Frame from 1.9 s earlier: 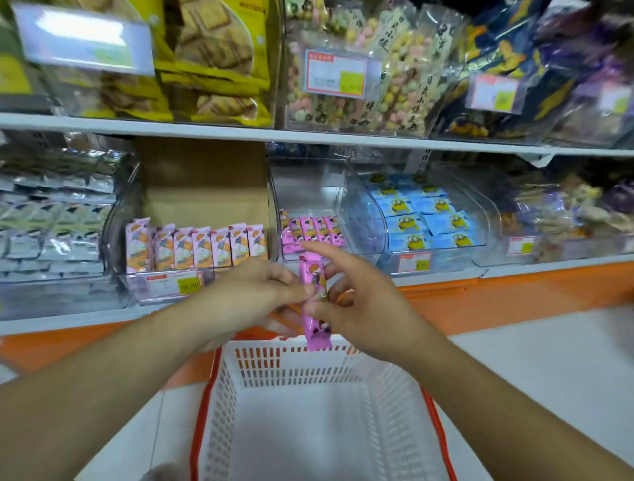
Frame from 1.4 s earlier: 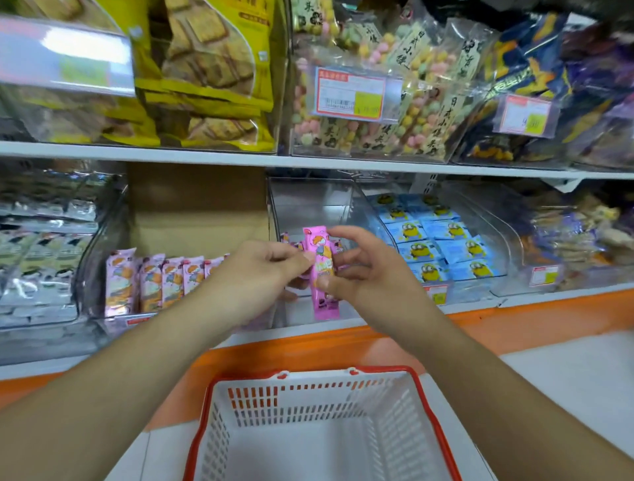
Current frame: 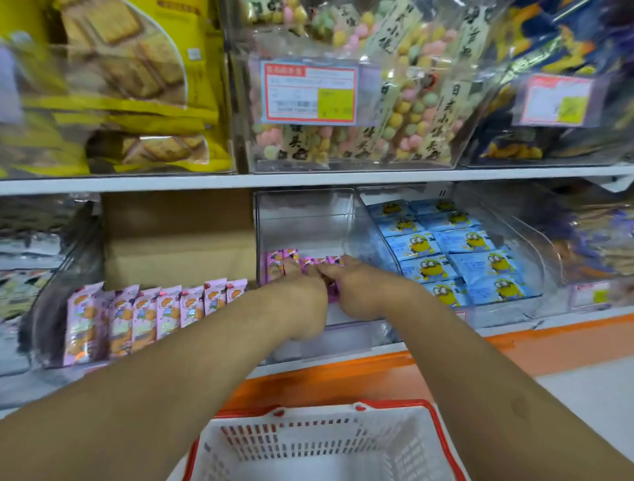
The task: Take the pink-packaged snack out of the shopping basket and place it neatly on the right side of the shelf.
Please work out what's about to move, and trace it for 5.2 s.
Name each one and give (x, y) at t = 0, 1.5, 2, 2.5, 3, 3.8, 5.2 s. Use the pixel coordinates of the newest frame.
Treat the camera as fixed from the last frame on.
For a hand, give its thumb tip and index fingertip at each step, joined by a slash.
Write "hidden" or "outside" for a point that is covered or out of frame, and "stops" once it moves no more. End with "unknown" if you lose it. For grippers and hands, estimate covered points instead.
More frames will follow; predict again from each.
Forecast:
bright pink wrapped snack bar: (328, 281) (320, 274) (318, 275) (316, 272) (292, 267) (287, 264) (285, 254)
left hand: (296, 308)/(305, 262) (288, 304)/(304, 257) (294, 305)/(303, 257) (293, 285)/(288, 278) (290, 264)/(285, 234) (287, 261)/(286, 239) (282, 254)/(292, 235)
right hand: (341, 293)/(315, 262) (318, 296)/(310, 252) (303, 295)/(302, 255) (300, 287)/(295, 276) (300, 276)/(293, 265) (302, 291)/(298, 272) (284, 319)/(281, 308)

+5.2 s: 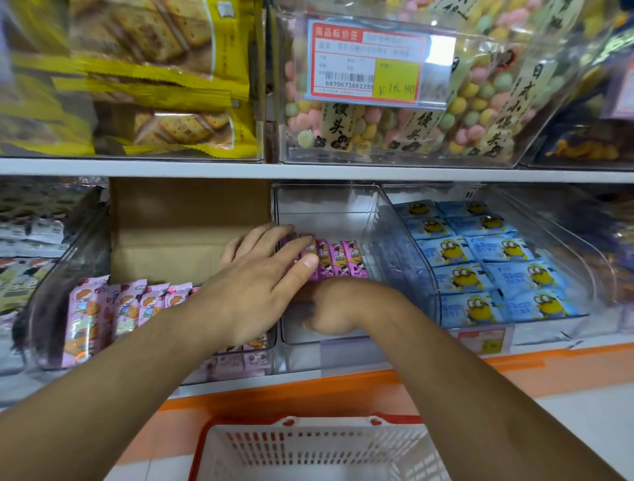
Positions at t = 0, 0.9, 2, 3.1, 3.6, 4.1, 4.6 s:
bright pink wrapped snack bar: (309, 256) (312, 255) (313, 256) (313, 261) (303, 267) stops
left hand: (308, 257)/(315, 234) (312, 258)/(314, 235) (309, 254)/(315, 236) (310, 256)/(315, 237) (293, 261)/(295, 231) (93, 316)/(123, 266) (150, 323)/(179, 306)
right hand: (300, 324)/(296, 311) (339, 304)/(341, 304) (304, 319)/(300, 311) (325, 289)/(316, 238) (326, 273)/(326, 243) (225, 327)/(198, 284) (191, 327)/(211, 294)

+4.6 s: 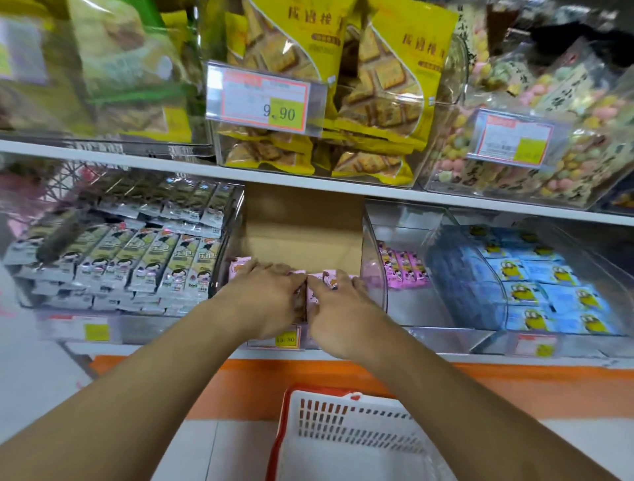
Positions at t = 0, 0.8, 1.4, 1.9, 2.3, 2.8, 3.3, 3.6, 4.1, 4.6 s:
left hand: (303, 294)/(300, 287) (290, 292)/(282, 286) (259, 300)/(279, 267) (275, 306)/(273, 279) (254, 306)/(266, 291) (66, 264)/(71, 214) (53, 263)/(44, 231) (57, 261)/(44, 228) (73, 264)/(77, 225) (126, 216)/(138, 194)
right hand: (314, 303)/(318, 281) (310, 310)/(318, 286) (308, 304)/(303, 269) (297, 306)/(293, 268) (301, 318)/(297, 279) (170, 301)/(162, 245) (108, 296)/(140, 243) (125, 301)/(144, 244) (151, 278)/(156, 222) (183, 216)/(198, 191)

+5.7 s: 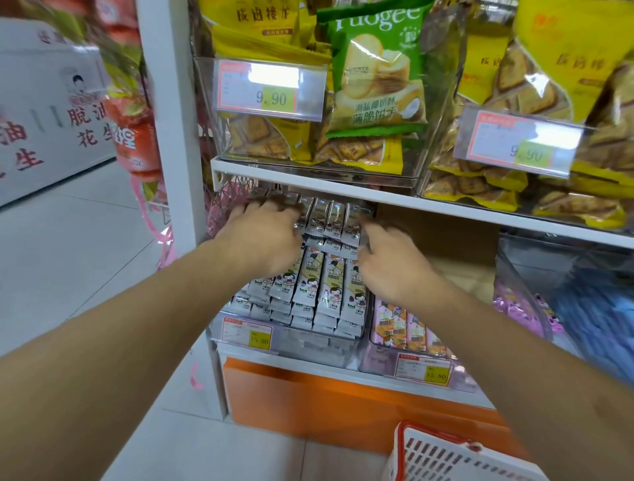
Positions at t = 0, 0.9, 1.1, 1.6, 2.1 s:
left hand: (296, 229)/(296, 210) (328, 315)/(336, 270) (332, 313)/(338, 266) (332, 315)/(341, 270) (331, 320)/(341, 274)
right hand: (363, 246)/(359, 233) (352, 310)/(351, 279) (353, 309)/(353, 278) (363, 305)/(364, 273) (370, 316)/(364, 280)

